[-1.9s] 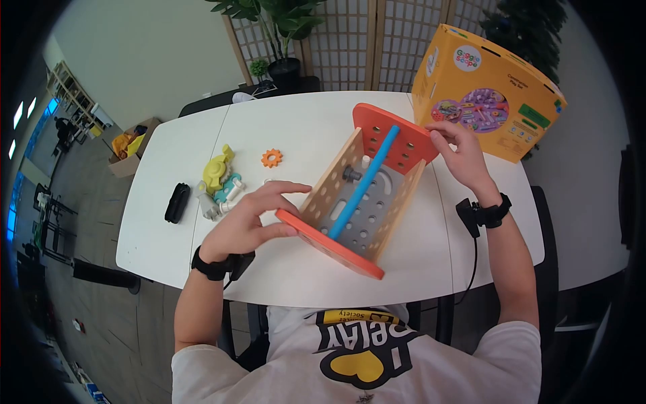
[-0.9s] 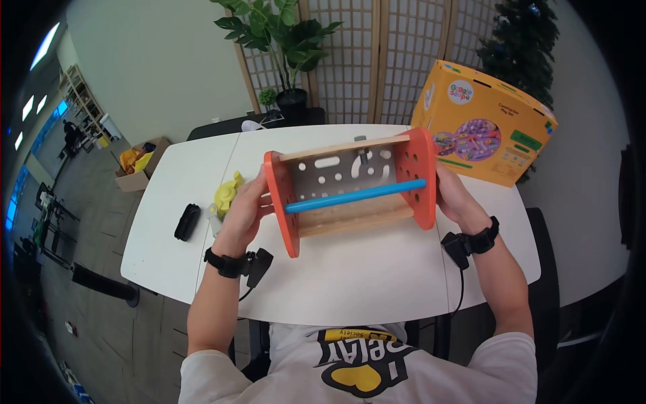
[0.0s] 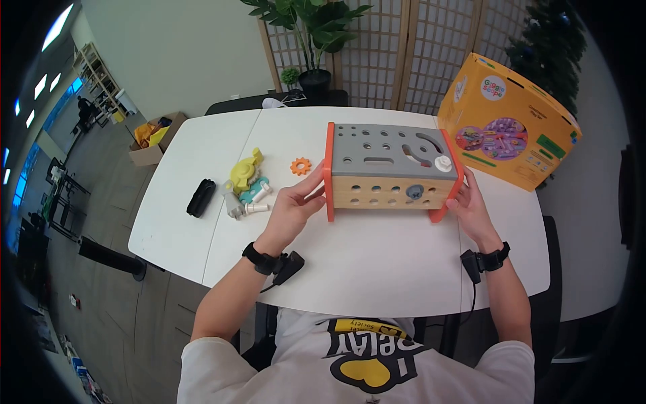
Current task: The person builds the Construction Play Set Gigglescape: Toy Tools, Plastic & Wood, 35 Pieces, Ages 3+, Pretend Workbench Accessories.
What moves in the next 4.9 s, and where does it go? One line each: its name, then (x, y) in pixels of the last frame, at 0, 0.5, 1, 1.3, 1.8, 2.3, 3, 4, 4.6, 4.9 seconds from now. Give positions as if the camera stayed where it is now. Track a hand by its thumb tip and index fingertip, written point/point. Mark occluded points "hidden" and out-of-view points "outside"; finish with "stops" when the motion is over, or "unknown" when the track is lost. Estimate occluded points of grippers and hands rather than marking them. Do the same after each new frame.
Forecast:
orange toy gear: (301, 167) (301, 167) (301, 167) (301, 167) (302, 164) (285, 161) (247, 155) (338, 202) (385, 218) (388, 213)
white toy bolt with round head: (257, 208) (257, 208) (257, 208) (257, 208) (257, 208) (261, 201) (228, 176) (341, 193) (381, 209) (384, 205)
left hand: (323, 200)/(328, 166) (273, 181)/(271, 177) (251, 211)/(250, 208) (247, 210)/(248, 208) (249, 212)/(248, 210) (252, 210)/(250, 204) (231, 182)/(227, 170) (329, 209)/(328, 195) (371, 225)/(370, 212) (375, 223)/(374, 205)
right hand: (445, 200)/(454, 164) (451, 192)/(464, 157) (332, 230)/(323, 216) (286, 208)/(285, 191) (294, 185)/(297, 172) (289, 188)/(289, 177) (255, 159)/(258, 146) (340, 219)/(349, 204) (381, 228)/(389, 218) (383, 222)/(389, 213)

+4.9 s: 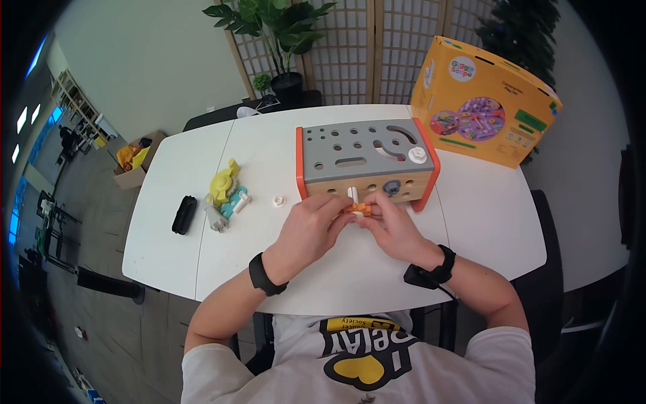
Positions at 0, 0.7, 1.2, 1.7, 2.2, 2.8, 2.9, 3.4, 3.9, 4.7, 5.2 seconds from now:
orange toy gear: (359, 209) (361, 197) (361, 194) (362, 194) (344, 192) (329, 202) stops
white toy bolt with round head: (354, 201) (357, 202) (357, 200) (358, 199) (343, 198) (332, 209) stops
yellow toy circular saw: (221, 186) (221, 186) (221, 186) (221, 186) (221, 186) (222, 185) (222, 186) (216, 152) (285, 126) (292, 134) (288, 136)
left hand: (351, 220)/(348, 202) (354, 215)/(361, 166) (354, 210)/(359, 168) (355, 201)/(356, 168) (353, 200)/(357, 167) (218, 195)/(199, 194) (221, 203)/(202, 203) (210, 172)/(199, 163) (285, 135)/(277, 98) (292, 139)/(290, 105) (288, 148)/(287, 111)
right hand: (360, 218)/(365, 208) (362, 206)/(362, 197) (362, 206)/(361, 194) (367, 203)/(364, 190) (374, 201)/(377, 189) (405, 157)/(402, 135) (404, 156)/(399, 135) (400, 161)/(393, 139) stops

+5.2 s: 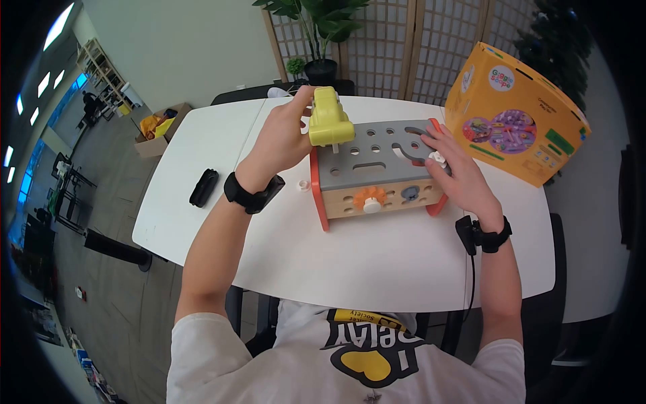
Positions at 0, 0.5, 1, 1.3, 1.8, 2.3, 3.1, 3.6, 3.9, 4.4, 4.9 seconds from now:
wooden toy toolbox workbench: (378, 169) (378, 169) (378, 169) (378, 169) (378, 169) (400, 173) (385, 165) (386, 166) (388, 172) stops
orange toy gear: (370, 198) (370, 198) (370, 198) (370, 198) (370, 198) (394, 203) (369, 142) (366, 133) (369, 135) stops
white toy bolt with round head: (371, 205) (371, 205) (371, 205) (371, 205) (371, 205) (398, 210) (370, 138) (366, 126) (369, 128) stops
yellow toy circular saw: (327, 118) (357, 127) (357, 127) (357, 127) (357, 127) (376, 123) (331, 76) (331, 93) (339, 107) stops
white toy bolt with slotted head: hidden hidden (289, 169) (318, 166) (334, 159) hidden hidden hidden (336, 173) stops
white toy nut: (304, 185) (304, 185) (304, 185) (304, 185) (304, 185) (304, 185) (304, 185) (304, 185) (304, 185) (304, 185) (300, 165)
left hand: (322, 132)/(325, 94) (272, 178)/(268, 165) (292, 177)/(295, 165) (318, 175)/(316, 160) (335, 168)/(330, 152) (359, 235)/(349, 153) (325, 110)/(328, 124) (324, 116)/(333, 136) (328, 124)/(337, 143) (310, 170)/(307, 169) (301, 169)/(303, 161)
right hand: (430, 163)/(426, 140) (447, 157)/(438, 137) (454, 155)/(444, 137) (454, 155)/(445, 136) (453, 157)/(444, 139) (456, 198)/(454, 175) (455, 156)/(450, 148) (453, 160)/(445, 143) (459, 155)/(446, 143) (461, 162)/(465, 142) (393, 200)/(385, 180)

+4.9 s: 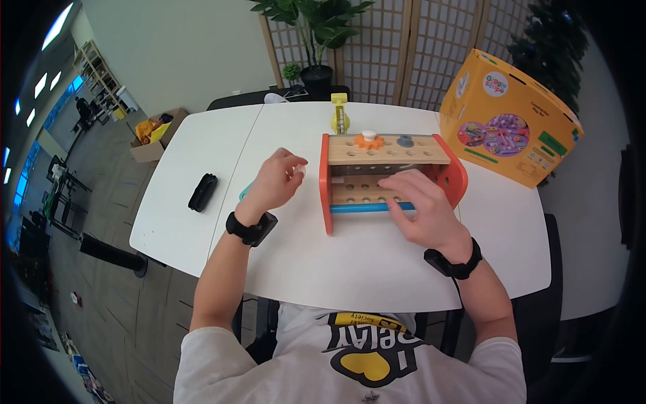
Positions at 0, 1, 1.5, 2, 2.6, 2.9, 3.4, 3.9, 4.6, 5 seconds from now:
white toy nut: (300, 170) (344, 189) (348, 181) stops
left hand: (301, 173)/(303, 166) (316, 175)/(318, 169) (316, 180)/(317, 179) (318, 183)/(318, 181) (320, 182)/(320, 181) stops
right hand: (393, 203)/(385, 183) (351, 198)/(351, 183) (354, 187)/(352, 181) (350, 184)/(349, 178) (351, 183)/(349, 178) (353, 190)/(350, 183) (353, 188)/(350, 181) (352, 187)/(349, 180) (355, 191)/(351, 183) (352, 185)/(348, 177)

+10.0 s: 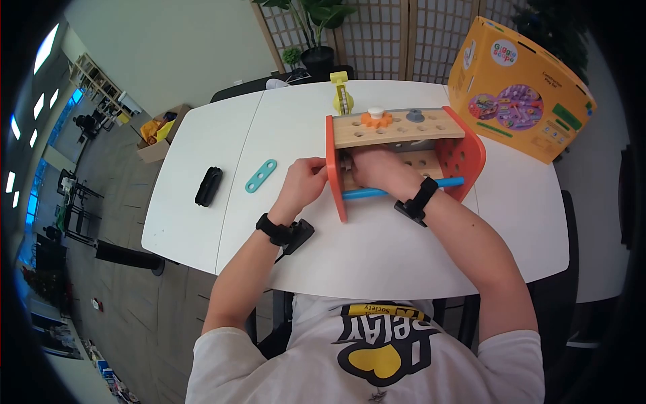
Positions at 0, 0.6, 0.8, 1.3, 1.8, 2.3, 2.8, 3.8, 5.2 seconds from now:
wooden toy toolbox workbench: (403, 159) (403, 159) (403, 159) (403, 159) (403, 159) (403, 159) (403, 159) (403, 159) (398, 137)
orange toy gear: (376, 120) (376, 120) (376, 120) (376, 120) (376, 120) (376, 120) (376, 120) (376, 120) (385, 155)
white toy bolt with round head: (376, 112) (376, 112) (376, 112) (376, 112) (376, 112) (376, 112) (376, 112) (376, 112) (388, 161)
yellow toy circular saw: (342, 96) (342, 96) (342, 96) (342, 96) (342, 96) (342, 96) (342, 96) (342, 96) (344, 71)
white toy bolt with slotted head: hidden hidden hidden hidden hidden hidden hidden (345, 164) (320, 119)
left hand: (331, 167)/(329, 166) (331, 168)/(330, 168) (332, 166)/(330, 166) (331, 166)/(330, 166) (332, 167)/(331, 167) (332, 168)/(333, 166) (332, 166)/(330, 166) (326, 152)/(326, 160) (344, 182)/(333, 131)
right hand: (357, 167)/(352, 156) (354, 168)/(348, 160) (358, 170)/(353, 165) (349, 169)/(348, 159) (356, 166)/(353, 162) (356, 166)/(351, 158) (351, 169)/(349, 158) (365, 179)/(362, 169) (461, 162)/(466, 114)

